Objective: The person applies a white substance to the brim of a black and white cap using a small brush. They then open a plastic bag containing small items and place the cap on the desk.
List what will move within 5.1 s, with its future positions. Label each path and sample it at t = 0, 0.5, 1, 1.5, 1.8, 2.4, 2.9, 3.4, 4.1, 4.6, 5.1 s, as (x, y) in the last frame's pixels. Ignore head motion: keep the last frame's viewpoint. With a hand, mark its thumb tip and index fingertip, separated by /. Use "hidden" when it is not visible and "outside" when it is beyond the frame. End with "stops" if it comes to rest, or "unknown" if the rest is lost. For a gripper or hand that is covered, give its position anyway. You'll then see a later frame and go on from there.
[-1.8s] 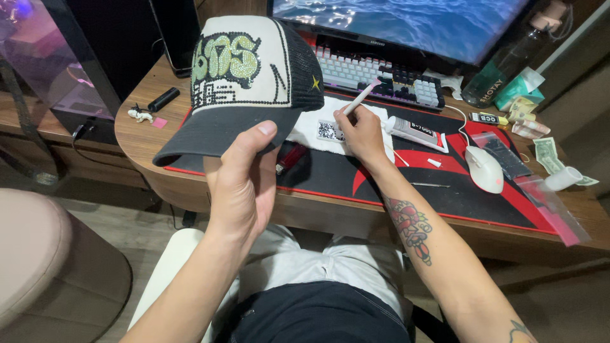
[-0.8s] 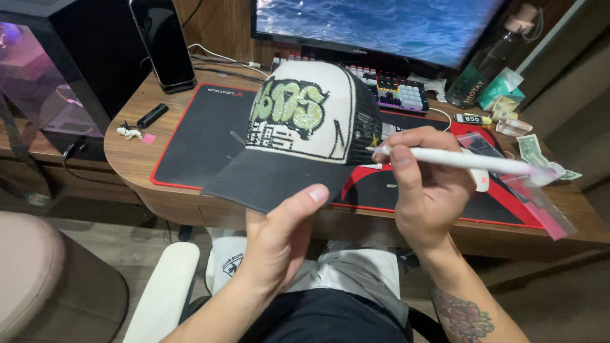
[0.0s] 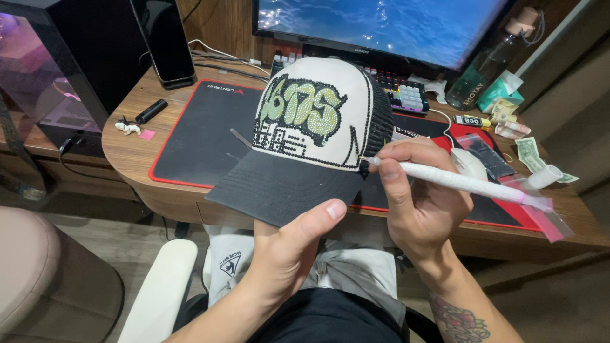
black and white cap: (307, 141) (307, 142) (307, 142) (307, 142) (307, 142) (306, 142) (305, 141) (312, 139) (213, 99) stops
white applicator pen with pink end: (457, 182) (459, 183) (459, 183) (458, 182) (458, 182) (456, 180) (462, 175) (486, 130) (353, 108) stops
left hand: (338, 209)/(313, 149) (340, 210)/(317, 153) (341, 211)/(319, 155) (341, 211)/(319, 155) (340, 211)/(320, 156) (339, 211)/(319, 155) (326, 200)/(313, 149) (299, 174)/(302, 146) (222, 125)/(222, 121) (225, 124)/(227, 119) (230, 119)/(230, 115)
right hand: (389, 161)/(389, 159) (389, 161)/(388, 159) (390, 161)/(390, 159) (390, 162)/(388, 158) (389, 162)/(387, 159) (387, 161)/(385, 159) (396, 157)/(395, 154) (439, 121)/(430, 127) (325, 110)/(325, 113) (320, 117)/(319, 123) (321, 115)/(320, 122)

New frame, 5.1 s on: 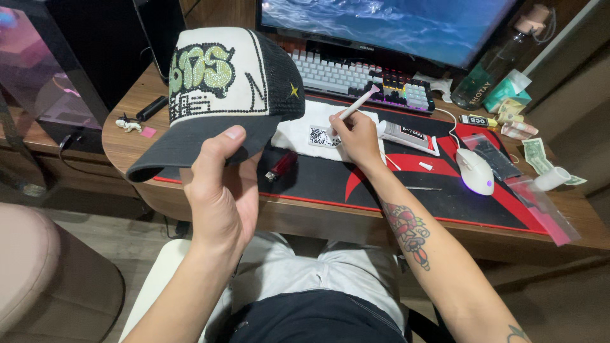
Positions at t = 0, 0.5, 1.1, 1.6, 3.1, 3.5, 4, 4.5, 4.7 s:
black and white cap: (222, 100) (237, 106) (298, 142) (300, 148) (305, 150) (305, 150) (306, 150) (306, 149) (309, 145)
white applicator pen with pink end: (355, 107) (402, 108) (484, 198) (471, 206) (478, 208) (477, 205) (480, 206) (482, 205) (487, 195)
left hand: (236, 120)/(237, 115) (256, 139)/(251, 131) (326, 213)/(292, 151) (342, 222)/(319, 169) (349, 229)/(328, 173) (350, 229)/(331, 171) (347, 228)/(329, 166) (346, 227)/(327, 169) (338, 222)/(314, 162)
right hand: (326, 114)/(325, 121) (376, 107)/(368, 110) (410, 178)/(403, 168) (393, 175)/(390, 171) (399, 174)/(398, 173) (397, 174)/(395, 170) (402, 174)/(400, 174) (403, 172)/(401, 172) (408, 166)/(407, 166)

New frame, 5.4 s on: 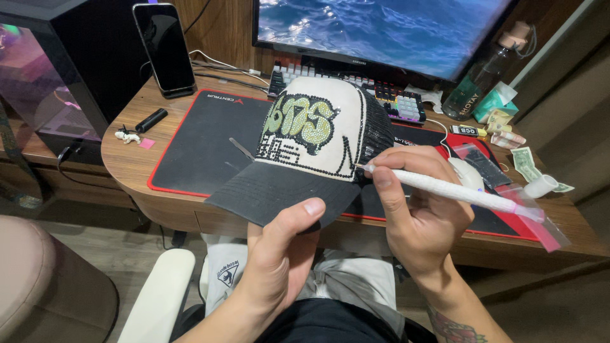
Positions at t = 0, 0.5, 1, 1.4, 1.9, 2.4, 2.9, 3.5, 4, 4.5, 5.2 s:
black and white cap: (305, 152) (305, 150) (301, 140) (279, 134) (280, 131) (284, 129) (291, 121) (269, 118) (225, 88) (200, 111) (206, 124)
white applicator pen with pink end: (450, 190) (444, 191) (452, 150) (437, 149) (423, 153) (389, 159) (380, 180) (390, 159) (353, 175) (360, 178) (360, 178)
left hand: (315, 208)/(295, 155) (314, 202)/(296, 150) (330, 198)/(316, 178) (338, 191)/(310, 163) (342, 187)/(311, 163) (340, 186)/(311, 157) (334, 173)/(318, 143) (263, 155)/(261, 125) (226, 131)/(213, 115) (200, 145)/(187, 136) (197, 165)/(174, 204)
right hand: (382, 166)/(376, 169) (377, 167)/(374, 169) (400, 135)/(403, 131) (383, 131)/(389, 124) (393, 130)/(388, 115) (354, 151)/(355, 134) (330, 164)/(352, 141) (354, 146)/(368, 128) (354, 172)/(349, 158) (348, 167)/(347, 148) (471, 135)/(467, 126)

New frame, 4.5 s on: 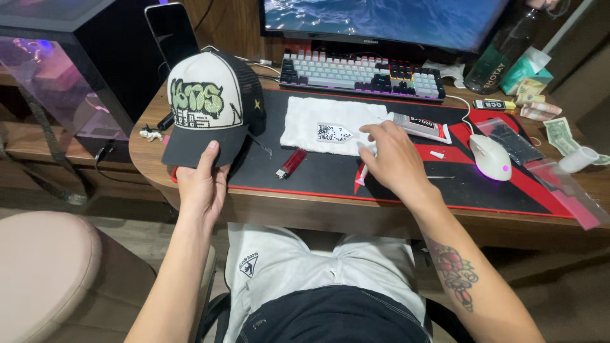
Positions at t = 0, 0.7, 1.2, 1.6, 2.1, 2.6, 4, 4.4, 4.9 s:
black and white cap: (213, 107) (219, 118) stops
clear zip bag of black rhinestones: (510, 143) (519, 138) (523, 136) (553, 123) (428, 205) (368, 262) (362, 232) (347, 222) (359, 230)
left hand: (216, 140)/(204, 132) (215, 159)/(197, 197) (218, 168)/(190, 206) (223, 153)/(204, 172) (356, 180)/(333, 138) (345, 200)/(347, 197) (351, 197)/(334, 196) (342, 200)/(341, 200) (336, 195)/(339, 193)
right hand: (363, 153)/(361, 133) (496, 110)/(491, 101) (474, 137)/(503, 126) (545, 86)/(554, 80) (439, 152)/(432, 142) (374, 191)/(362, 182) (342, 205)/(344, 201) (333, 212)/(339, 208) (327, 226)/(338, 219)

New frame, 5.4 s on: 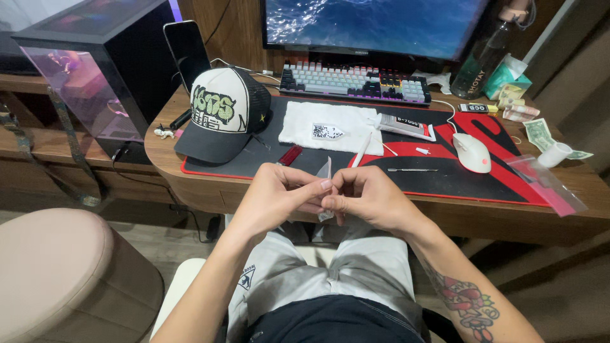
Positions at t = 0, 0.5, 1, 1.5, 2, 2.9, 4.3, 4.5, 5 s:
clear zip bag of black rhinestones: (325, 189) (325, 191) (319, 194) (330, 189) (335, 193) (264, 166) (312, 153) (309, 152) (307, 151)
small white rhinestone tray: (328, 132) (328, 132) (328, 132) (328, 132) (328, 132) (324, 133) (312, 123) (312, 125) (307, 137)
left hand: (332, 189)/(333, 187) (324, 192)/(325, 196) (302, 199)/(294, 203) (343, 221)/(335, 163) (356, 216)/(339, 162) (291, 164)/(261, 133) (330, 157)/(297, 142) (327, 157)/(297, 141) (326, 152)/(295, 135)
right hand: (320, 206)/(328, 204) (319, 206)/(325, 212) (334, 188)/(344, 204) (346, 186)/(353, 205) (346, 188)/(353, 205) (319, 151)/(319, 125) (299, 134)/(329, 111) (300, 133)/(323, 121) (315, 128)/(311, 128)

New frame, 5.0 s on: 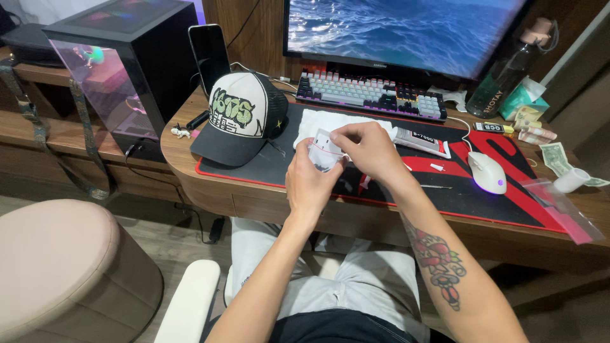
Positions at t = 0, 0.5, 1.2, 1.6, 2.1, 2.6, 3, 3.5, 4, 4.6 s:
clear zip bag of black rhinestones: (324, 160) (327, 161) (330, 163) (330, 163) (330, 162) (333, 161) (335, 162) (339, 161) (334, 145) (324, 101)
small white rhinestone tray: (326, 146) (328, 148) (334, 149) (335, 143) (333, 146) (340, 140) (350, 133) (353, 134) (383, 118) (430, 138)
left hand: (343, 163)/(312, 143) (345, 163)/(316, 136) (351, 166)/(322, 135) (354, 165)/(319, 130) (355, 161)/(318, 125) (355, 160)/(321, 123) (349, 168)/(322, 126) (363, 166)/(324, 120) (356, 154)/(323, 110) (339, 45)/(342, 43)
right hand: (334, 138)/(329, 137) (332, 146)/(335, 141) (331, 149)/(331, 144) (332, 143)/(328, 136) (335, 145)/(332, 131) (343, 135)/(337, 120) (351, 128)/(367, 88) (357, 130)/(362, 90) (397, 113)/(408, 96) (441, 139)/(447, 130)

